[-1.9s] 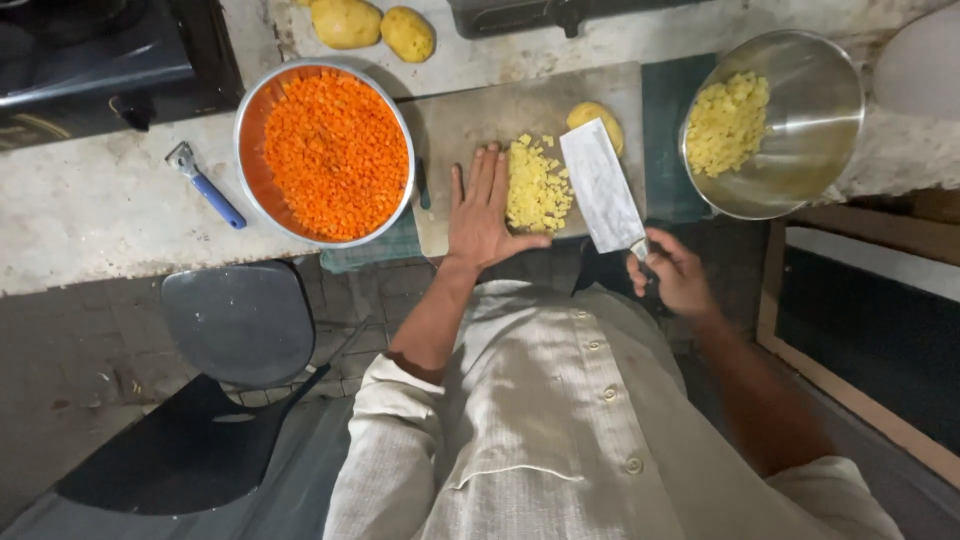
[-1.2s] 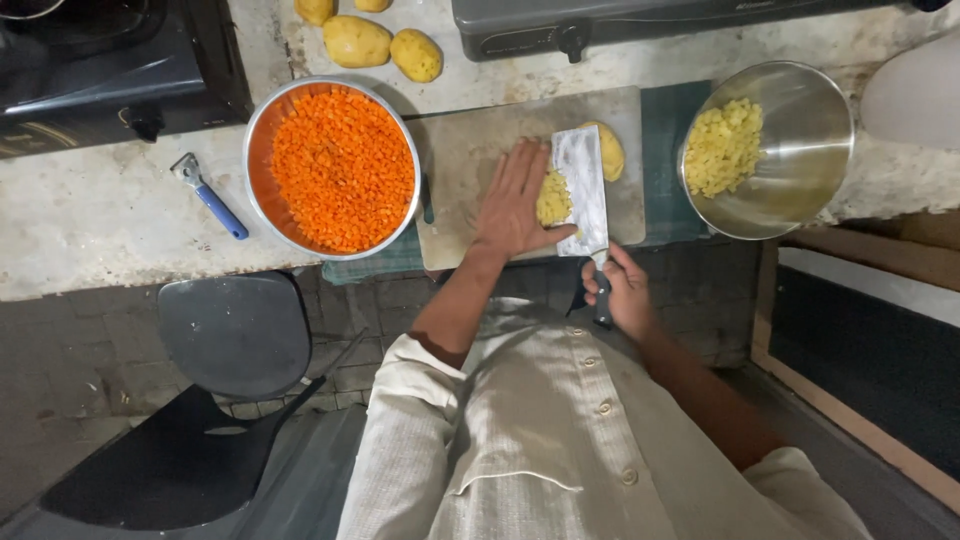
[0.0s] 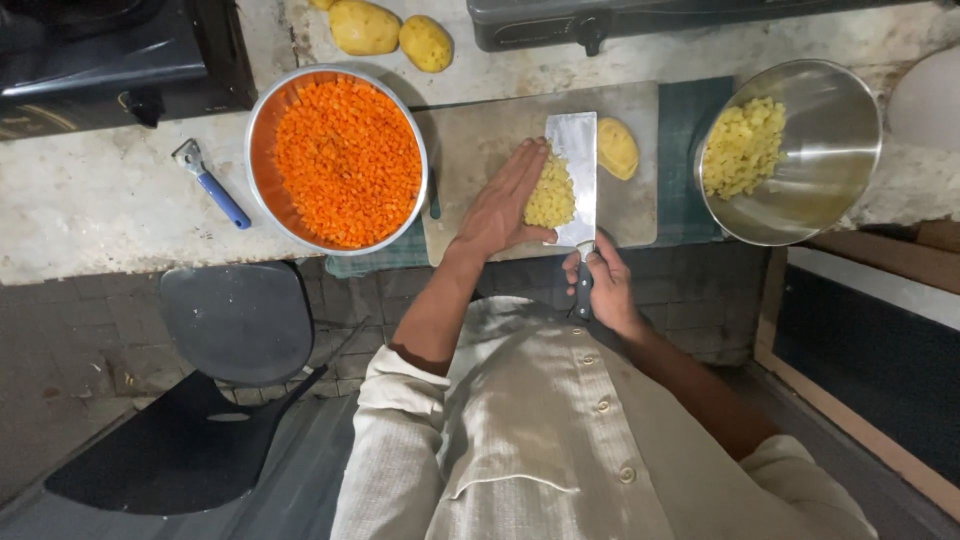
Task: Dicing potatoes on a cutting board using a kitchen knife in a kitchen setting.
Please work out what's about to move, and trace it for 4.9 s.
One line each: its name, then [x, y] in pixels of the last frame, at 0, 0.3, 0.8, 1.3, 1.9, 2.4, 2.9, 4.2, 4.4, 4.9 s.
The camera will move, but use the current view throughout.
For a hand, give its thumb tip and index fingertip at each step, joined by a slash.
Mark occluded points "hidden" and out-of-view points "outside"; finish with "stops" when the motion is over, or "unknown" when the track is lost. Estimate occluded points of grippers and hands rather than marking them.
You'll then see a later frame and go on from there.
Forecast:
steel cleaver with black handle: [576, 189] [572, 184] [568, 187] [556, 178] [738, 188] [769, 284] outside [591, 196] [582, 208] [567, 211]
pile of diced potato: [550, 192] [554, 190] [556, 181] [553, 181] [744, 179] hidden hidden hidden hidden hidden
left hand: [558, 244]/[545, 152] [600, 246]/[550, 148] [592, 193]/[549, 142] [570, 176]/[556, 154] [786, 182]/[787, 148] [865, 142]/[848, 125] outside/[913, 187] [500, 246]/[492, 163] [503, 270]/[494, 174] [508, 231]/[485, 151]
right hand: [589, 254]/[588, 227] [578, 258]/[570, 238] [564, 250]/[557, 235] [561, 247]/[550, 246] [690, 272]/[683, 265] [741, 356]/[740, 339] [887, 413]/[903, 396] [614, 258]/[608, 257] [606, 268]/[604, 252] [597, 264]/[587, 251]

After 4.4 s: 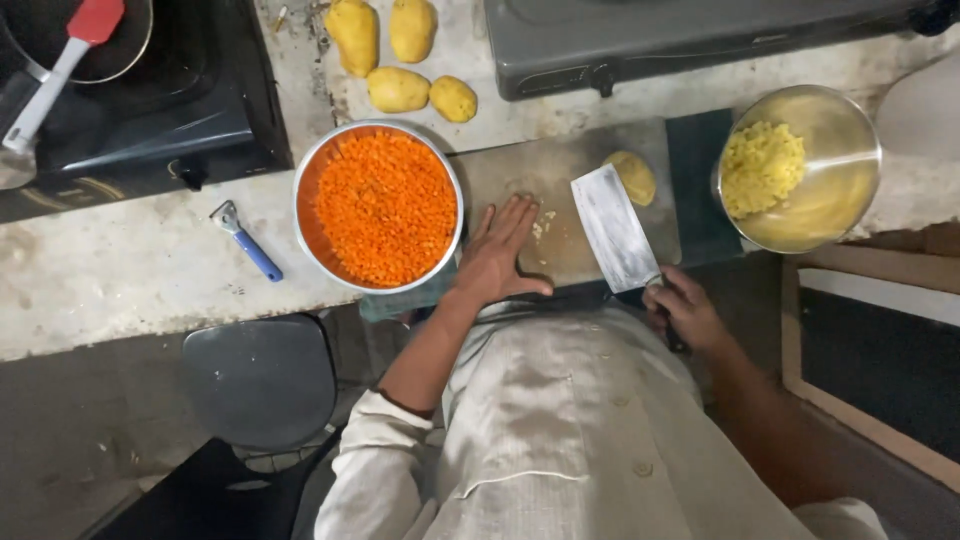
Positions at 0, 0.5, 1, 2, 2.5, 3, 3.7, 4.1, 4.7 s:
steel cleaver with black handle: [618, 234] [604, 238] [578, 249] [846, 320] [764, 253] [698, 225] [610, 228] [592, 236] [587, 235]
peeled yellow potato: [631, 177] [631, 177] [631, 177] [631, 177] [631, 177] [635, 194] [574, 250] [563, 243] [564, 245]
left hand: [552, 296]/[537, 206] [551, 260]/[525, 187] [576, 213]/[540, 180] [887, 145]/[910, 109] [700, 133]/[707, 127] [626, 206]/[644, 180] [567, 265]/[582, 222] [563, 261]/[563, 240] [571, 259]/[574, 246]
right hand: [649, 288]/[644, 274] [639, 285]/[627, 275] [591, 293]/[581, 283] [790, 383]/[794, 383] [734, 326]/[736, 323] [690, 303]/[689, 298] [626, 292]/[631, 284] [614, 297]/[617, 285] [614, 298]/[620, 289]

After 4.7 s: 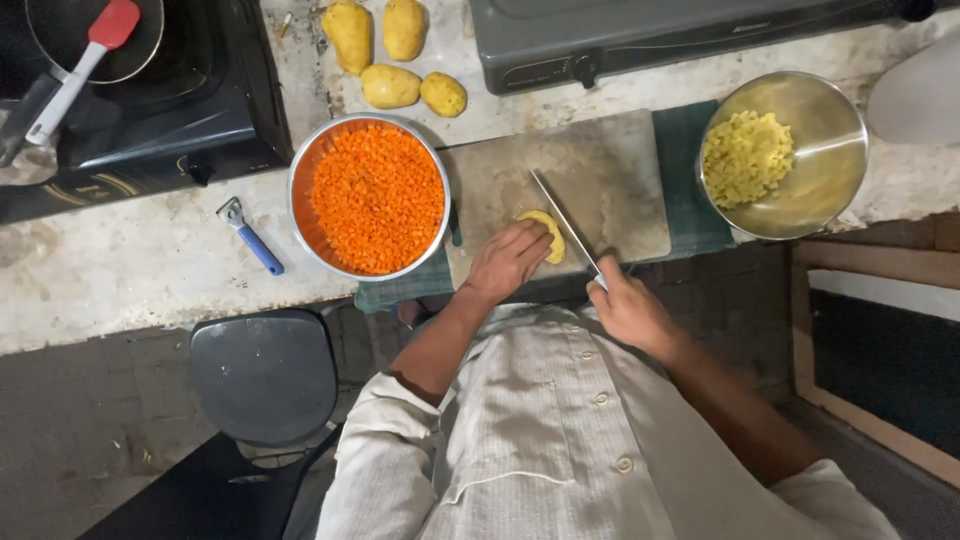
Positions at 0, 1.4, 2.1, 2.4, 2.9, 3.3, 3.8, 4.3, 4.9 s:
steel cleaver with black handle: [567, 226] [559, 217] [559, 207] [565, 229] [556, 223] [554, 209] [560, 230] [553, 228] [545, 211]
right hand: [593, 288]/[601, 279] [589, 278]/[601, 275] [589, 269]/[600, 255] [595, 288]/[607, 283] [588, 276]/[597, 281] [585, 262]/[593, 255] [595, 285]/[604, 277] [590, 282]/[597, 284] [579, 266]/[586, 249]

